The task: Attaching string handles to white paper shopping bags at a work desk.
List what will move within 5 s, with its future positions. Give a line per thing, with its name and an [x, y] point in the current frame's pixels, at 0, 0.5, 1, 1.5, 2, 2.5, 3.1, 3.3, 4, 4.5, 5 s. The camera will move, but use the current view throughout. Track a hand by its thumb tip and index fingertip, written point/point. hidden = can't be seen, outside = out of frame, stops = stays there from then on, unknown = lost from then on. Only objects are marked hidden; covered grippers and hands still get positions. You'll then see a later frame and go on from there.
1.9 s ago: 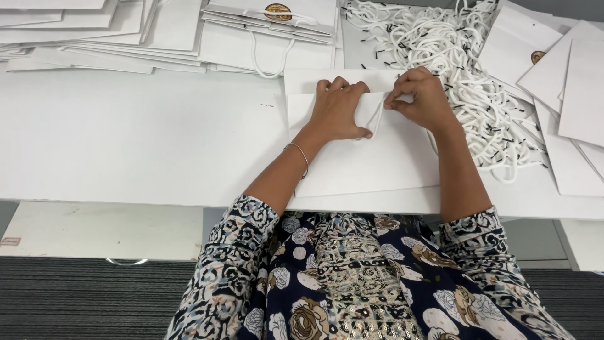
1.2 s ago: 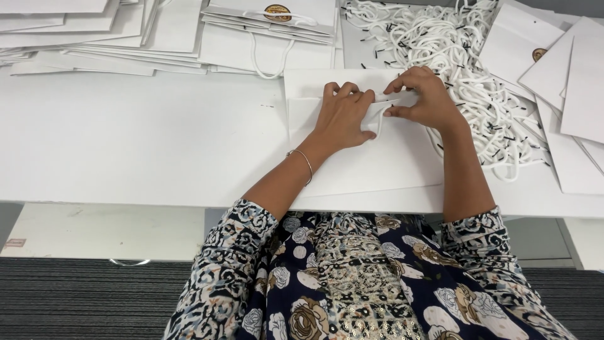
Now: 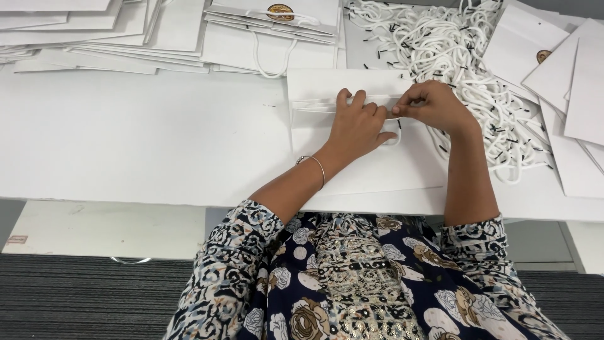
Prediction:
white string handle: [396, 140] [395, 135] [390, 130] [390, 121] [380, 119] [378, 121] [376, 120] [372, 119] [383, 113] [371, 96] [354, 93]
left hand: [393, 137]/[375, 120] [401, 130]/[374, 121] [398, 123]/[372, 122] [393, 124]/[371, 118] [376, 108]/[371, 106] [377, 105]/[371, 103] [377, 107]/[371, 102] [376, 107]/[370, 102] [376, 108]/[368, 103] [384, 106]/[388, 88] [367, 80]/[357, 69]
right hand: [397, 111]/[399, 109] [396, 111]/[397, 108] [398, 111]/[397, 107] [402, 101]/[402, 105] [397, 119]/[403, 107] [395, 114]/[393, 105] [396, 117]/[387, 103] [390, 112]/[389, 101] [403, 100]/[397, 100] [409, 98]/[422, 108] [392, 109]/[400, 91]

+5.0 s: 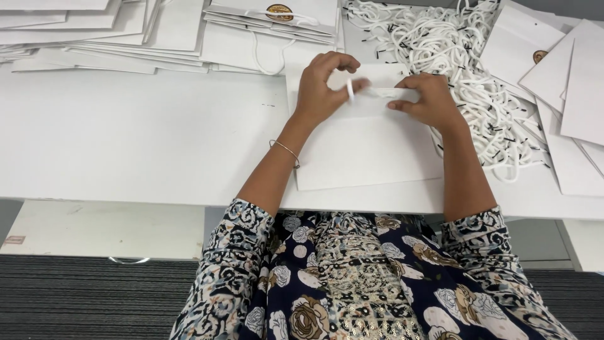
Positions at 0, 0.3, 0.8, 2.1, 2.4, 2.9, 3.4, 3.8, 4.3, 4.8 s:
white paper shopping bag: [366, 132] [380, 115] [397, 89] [342, 46] [320, 39] [301, 24] [273, 19] [271, 31] stops
white string handle: [352, 92] [373, 118] [393, 125] [345, 81] [320, 68] [298, 44] [261, 40] [259, 52] stops
white paper shopping bag with round logo: [585, 90] [585, 90] [585, 90] [585, 90] [585, 90] [585, 90] [585, 90] [585, 90] [585, 90] outside
left hand: [365, 79]/[355, 68] [363, 90]/[345, 42] [322, 46]/[305, 38] [272, 45]/[298, 35] [344, 72]/[329, 53] [330, 63]/[278, 41] [294, 38]/[279, 28] [295, 41]/[242, 50] [344, 73]/[301, 45] [386, 139]/[383, 96]
right hand: [390, 108]/[397, 90] [419, 91]/[426, 80] [450, 84]/[458, 71] [399, 79]/[403, 69] [389, 82]/[388, 68] [380, 93]/[372, 73] [379, 98]/[375, 77] [380, 96]/[376, 78] [453, 58]/[463, 36] [586, 110]/[585, 115]

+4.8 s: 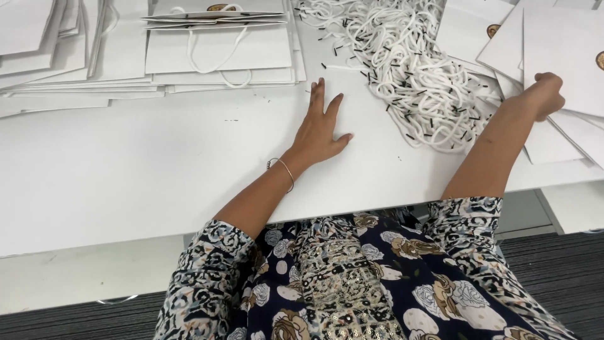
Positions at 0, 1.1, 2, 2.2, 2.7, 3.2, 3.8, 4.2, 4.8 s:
white paper shopping bag with round logo: [566, 62] [350, 62] [326, 132] [324, 152] [326, 152] [326, 152] [325, 160] [325, 153] [326, 151]
white string handle with black tips: hidden hidden hidden hidden hidden [396, 60] [335, 164] [336, 163] [342, 163]
left hand: [351, 137]/[340, 95] [244, 54]/[267, 46] [298, 120]/[273, 70] [300, 157]/[293, 102] [301, 157]/[290, 114] [298, 156]/[289, 120] [282, 148]/[279, 120] [283, 135]/[280, 116] [291, 133]/[288, 114]
right hand: [541, 77]/[542, 82] [426, 74]/[421, 61] [370, 90]/[376, 78] [382, 78]/[395, 81] [422, 66]/[432, 60] [401, 50]/[400, 46] [340, 131]/[333, 120] [320, 150]/[323, 145] [303, 123]/[307, 120]

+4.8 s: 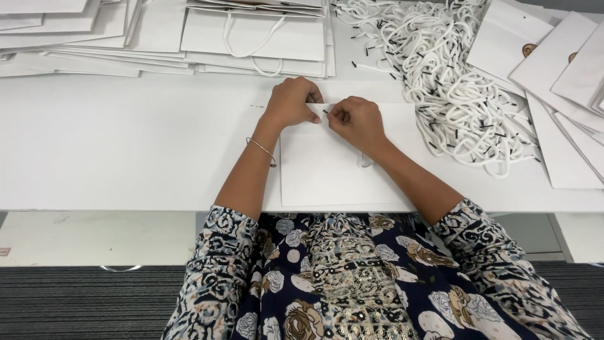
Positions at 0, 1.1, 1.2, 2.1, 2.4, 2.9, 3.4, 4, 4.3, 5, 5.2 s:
white string handle with black tips: [363, 161] [362, 163] [362, 163] [361, 154] [361, 153] [371, 118] [375, 135] [375, 130] [378, 128] [379, 135] [382, 140]
left hand: [317, 125]/[316, 106] [324, 101]/[331, 96] [325, 108]/[330, 102] [326, 129]/[328, 92] [351, 115]/[355, 74] [359, 147]/[356, 100] [369, 172]/[360, 97] [371, 168]/[359, 99] [371, 167]/[361, 98] [371, 168]/[370, 96] [370, 168]/[367, 96]
right hand: [330, 117]/[335, 114] [322, 116]/[336, 104] [322, 117]/[335, 105] [345, 105]/[342, 104] [352, 91]/[342, 103] [391, 67]/[379, 80] [385, 79]/[396, 84] [387, 81]/[385, 72] [396, 72]/[393, 63] [387, 94]/[390, 89] [386, 106]/[386, 99]

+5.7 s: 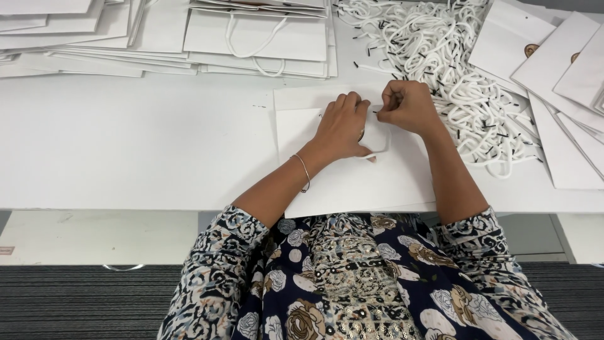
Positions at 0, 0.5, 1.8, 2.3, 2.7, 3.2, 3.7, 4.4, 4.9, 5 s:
white paper shopping bag with round logo: [354, 151] [351, 153] [353, 154] [350, 154] [348, 151] [349, 154] [356, 158] [357, 131] stops
white string handle with black tips: [384, 149] [376, 152] [378, 152] [366, 150] [382, 138] [379, 110] [398, 112] [384, 110] [378, 119] [378, 119]
left hand: [369, 160]/[366, 105] [367, 123]/[367, 112] [372, 126]/[373, 128] [362, 121]/[365, 114] [362, 120]/[361, 111] [362, 123]/[367, 117] [373, 132]/[371, 117] [337, 110]/[332, 97] [335, 109]/[332, 85] [332, 105]/[334, 80]
right hand: [381, 116]/[390, 108] [374, 118]/[381, 106] [394, 101]/[394, 93] [374, 133]/[382, 124] [402, 120]/[403, 120] [375, 129]/[373, 100] [382, 134]/[383, 114] [391, 117]/[397, 102] [382, 111]/[389, 106] [378, 117]/[379, 100]

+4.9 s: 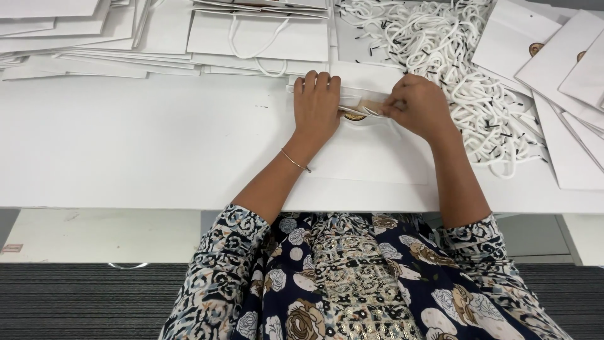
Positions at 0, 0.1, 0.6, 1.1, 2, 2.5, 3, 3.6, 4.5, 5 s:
white string handle with black tips: hidden hidden hidden hidden hidden [379, 113] [427, 96] hidden hidden hidden
left hand: [337, 109]/[334, 85] [334, 105]/[336, 80] [356, 113]/[333, 99] [321, 99]/[315, 101] [319, 106]/[321, 99] [319, 107]/[320, 99] [318, 103]/[320, 99] [319, 105]/[320, 101] stops
right hand: [384, 111]/[391, 105] [380, 117]/[381, 100] [378, 123]/[372, 95] [411, 80]/[419, 72] [473, 66]/[468, 58] [394, 114]/[386, 113] [454, 77]/[448, 76] [369, 81]/[371, 74] [339, 80]/[338, 75] [337, 83]/[333, 72]

